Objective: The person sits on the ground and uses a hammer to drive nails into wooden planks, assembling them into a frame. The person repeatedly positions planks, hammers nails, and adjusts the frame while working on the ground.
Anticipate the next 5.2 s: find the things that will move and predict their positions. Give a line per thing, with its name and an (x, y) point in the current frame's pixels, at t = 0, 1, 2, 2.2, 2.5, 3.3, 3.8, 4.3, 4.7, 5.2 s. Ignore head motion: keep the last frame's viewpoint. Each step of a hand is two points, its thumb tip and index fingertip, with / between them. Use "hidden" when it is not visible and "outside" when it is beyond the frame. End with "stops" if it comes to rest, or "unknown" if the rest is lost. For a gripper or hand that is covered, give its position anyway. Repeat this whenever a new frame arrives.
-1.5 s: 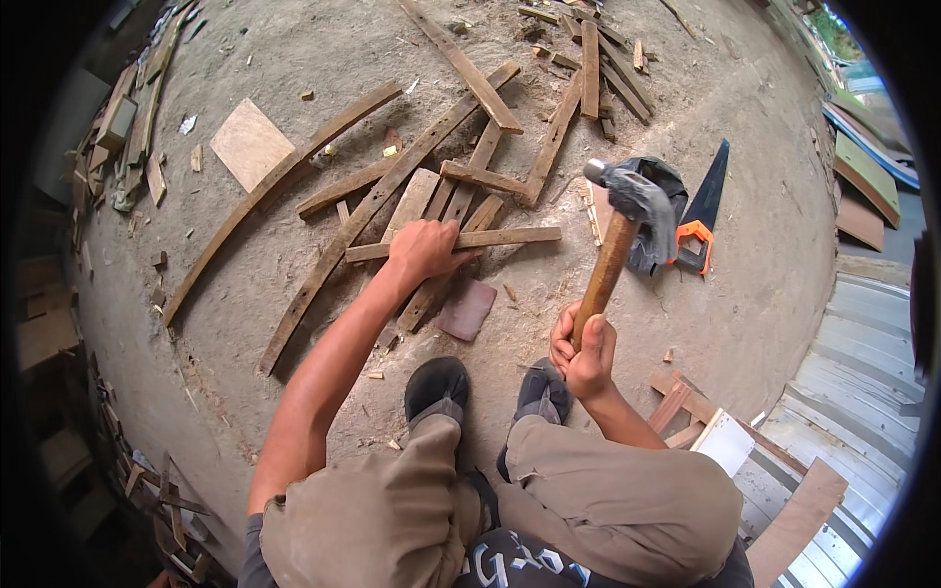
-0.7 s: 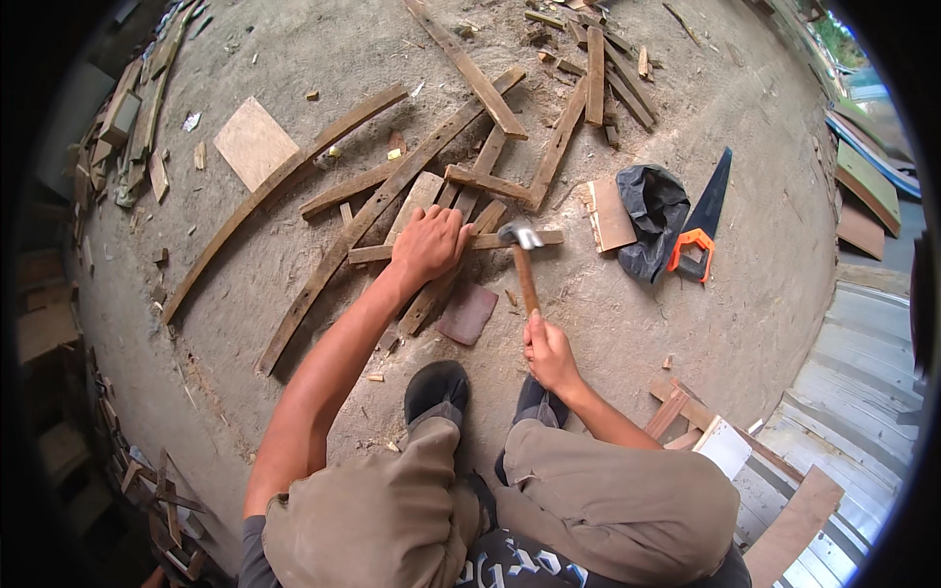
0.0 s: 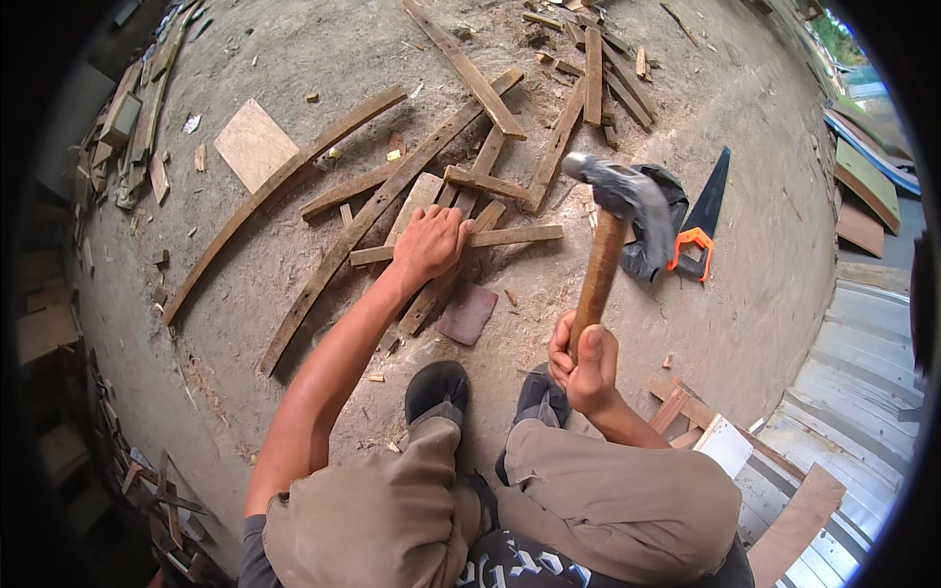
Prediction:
claw hammer with wooden handle: (604, 253) (574, 258) (501, 344) (501, 345) (513, 332) (512, 369) (499, 374) (517, 362) (526, 319) (528, 315)
short dark wooden plank: (465, 241) (463, 237) (482, 258) (481, 259) (489, 249) (492, 291) (477, 297) (471, 278) (481, 244) (473, 244)
left hand: (470, 224)/(453, 227) (473, 247)/(457, 229) (455, 253)/(431, 277) (452, 254)/(431, 277) (437, 265)/(417, 281) (427, 318)/(395, 306) (417, 327)/(375, 319) (413, 317)/(372, 315) (430, 308)/(405, 305) (430, 315)/(409, 311)
right hand: (592, 331)/(557, 340) (570, 313)/(549, 313) (536, 376)/(518, 386) (538, 377)/(519, 387) (551, 369)/(529, 379) (543, 401)/(525, 413) (534, 407)/(518, 420) (543, 376)/(537, 394) (539, 342)/(527, 338) (550, 327)/(518, 328)

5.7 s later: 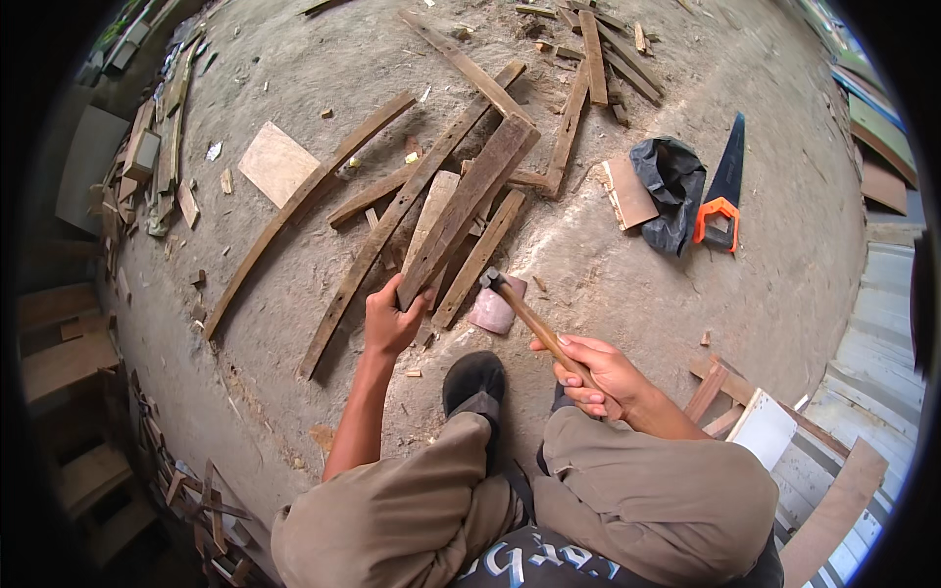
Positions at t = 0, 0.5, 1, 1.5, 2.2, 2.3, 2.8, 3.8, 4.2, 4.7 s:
claw hammer with wooden handle: (537, 326) (563, 271) (548, 268) (560, 282) (583, 256) (582, 246) (530, 186) (495, 234) (493, 237) (525, 246)
short dark wooden plank: (469, 206) (478, 216) (479, 217) (495, 219) (509, 178) (509, 160) (457, 83) (456, 153) (457, 148) (476, 142)
left hand: (430, 290)/(419, 280) (447, 292)/(430, 287) (457, 298)/(440, 303) (437, 296)/(430, 283) (441, 255)/(431, 240) (435, 232)/(424, 221) (383, 144)/(361, 143) (389, 202)/(370, 197) (395, 190)/(374, 187) (404, 179)/(381, 173)
right hand: (567, 336)/(538, 338) (573, 317)/(573, 273) (550, 316)/(558, 271) (561, 304)/(558, 346) (570, 296)/(566, 336) (566, 267)/(559, 306) (521, 177)/(512, 218) (455, 254)/(466, 284) (454, 254)/(467, 278) (484, 259)/(505, 284)

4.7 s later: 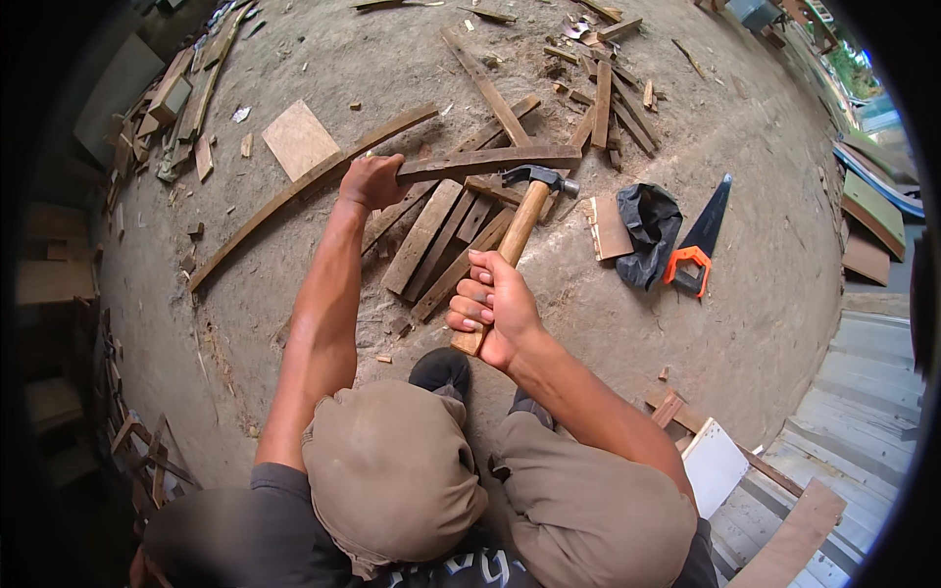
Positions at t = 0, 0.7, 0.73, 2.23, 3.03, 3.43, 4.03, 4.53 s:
claw hammer with wooden handle: (515, 241) (589, 264) (592, 262) (589, 285) (588, 280) (584, 268) (538, 250) (528, 260)
short dark wooden plank: (485, 162) (467, 131) (478, 143) (469, 229) (466, 211) (475, 217) (493, 220) (480, 219)
left hand: (415, 181)/(396, 171) (420, 205)/(409, 206) (435, 214)/(423, 214) (466, 311)/(457, 325) (452, 290)/(443, 290) (451, 290)/(441, 286) (450, 288)/(435, 280) (429, 278)/(419, 264)
right hand: (476, 253)/(490, 277) (577, 283)/(589, 307) (578, 282)/(587, 306) (629, 221)/(634, 219) (588, 293)/(601, 285) (585, 280)/(585, 279) (534, 265)/(528, 271) (527, 279)/(522, 263)

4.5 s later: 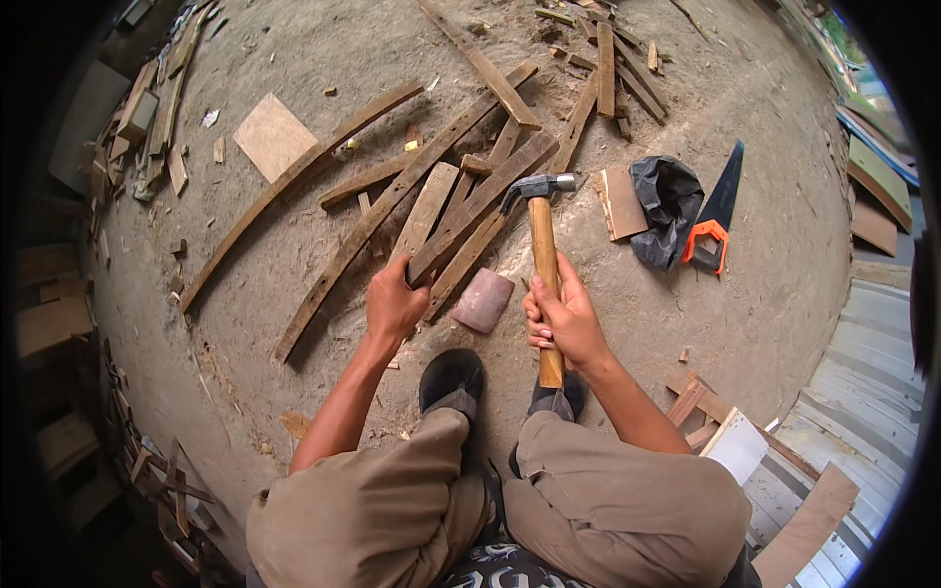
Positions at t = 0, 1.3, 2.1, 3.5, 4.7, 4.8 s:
claw hammer with wooden handle: (545, 259) (535, 258) (516, 275) (550, 310) (548, 304) (542, 306)
short dark wooden plank: (481, 203) (481, 183) (487, 190) (460, 178) (524, 233) (524, 234)
left hand: (430, 274)/(417, 259) (428, 263)/(410, 254) (413, 241)/(396, 230) (358, 196)/(349, 188) (489, 276)/(493, 265) (488, 282)/(490, 272)
right hand: (543, 274)/(534, 253) (537, 277)/(506, 282) (473, 314)/(494, 339) (541, 351)/(570, 364) (550, 363)/(572, 366) (543, 362)/(566, 367)

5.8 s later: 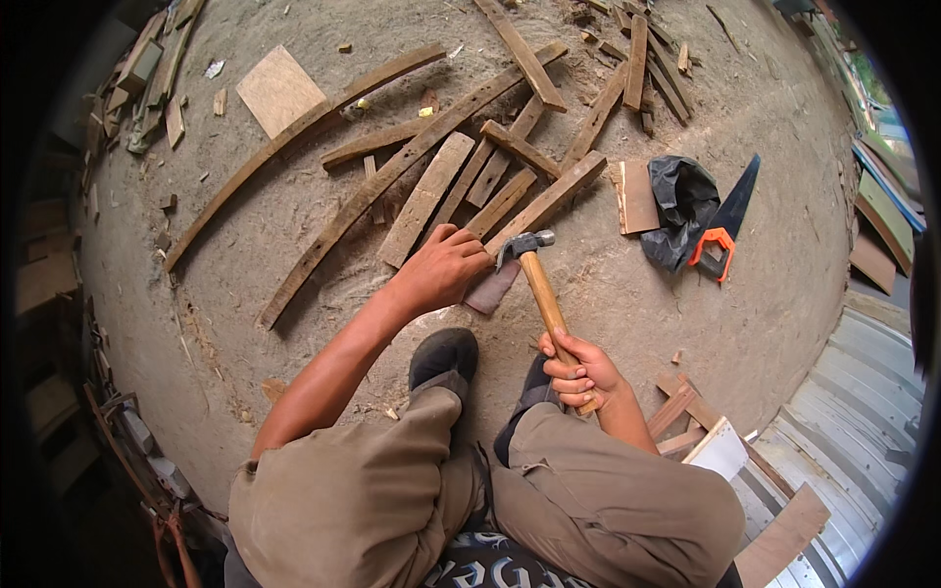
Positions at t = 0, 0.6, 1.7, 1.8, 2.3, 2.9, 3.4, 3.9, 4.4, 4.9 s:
claw hammer with wooden handle: (545, 300) (604, 270) (575, 266) (575, 266) (575, 266) (575, 266) (575, 266) (566, 253) (560, 265) (560, 265)
short dark wooden plank: (531, 219) (527, 217) (527, 217) (527, 217) (524, 202) (580, 257) (428, 156) (427, 166) (435, 152) (426, 155)
long wooden slat: (522, 49) (522, 49) (522, 49) (522, 49) (522, 49) (522, 49) (522, 49) (522, 49) (522, 49) (473, 42)
metal nail: hidden (471, 243) (684, 262) (707, 234) hidden hidden hidden hidden hidden hidden
left hand: (473, 277)/(489, 269) (468, 234)/(474, 235) (503, 289)/(502, 292) (493, 285)/(490, 276) (473, 279)/(467, 252) (498, 304)/(501, 287) (423, 216)/(407, 192) (438, 192)/(418, 144) (437, 199)/(422, 147) (425, 212)/(399, 177)
right hand: (558, 328)/(552, 351) (587, 299)/(586, 306) (698, 267)/(685, 261) (718, 254)/(708, 247) (545, 307)/(549, 311) (558, 288)/(559, 270) (555, 280)/(565, 263) (547, 275)/(571, 268) (534, 106)/(565, 86) (476, 149)/(495, 131)

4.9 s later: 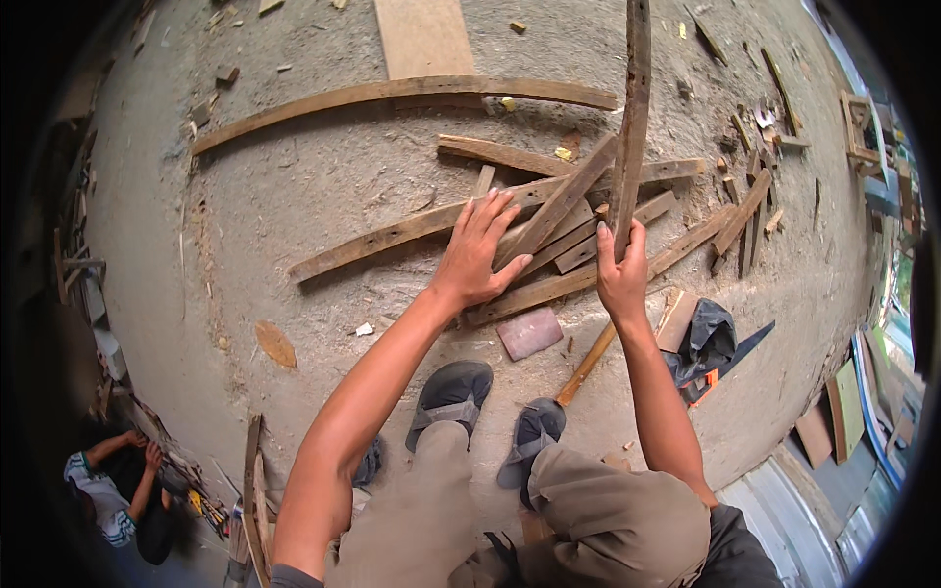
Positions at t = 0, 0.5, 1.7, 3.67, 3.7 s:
short dark wooden plank: (556, 210) (528, 245) stops
long wooden slat: (635, 103) (551, 140) stops
wooden frame with plywood panel: (257, 507) (257, 507) (301, 526) (433, 509) (432, 508)
left hand: (520, 257)/(517, 210) (347, 356)/(345, 348) (273, 538)/(264, 543) (331, 529)/(322, 502) (330, 531)/(314, 503)
right hand: (599, 233)/(618, 220) (372, 324)/(350, 279) outside (423, 543)/(409, 538) (415, 546)/(403, 541)

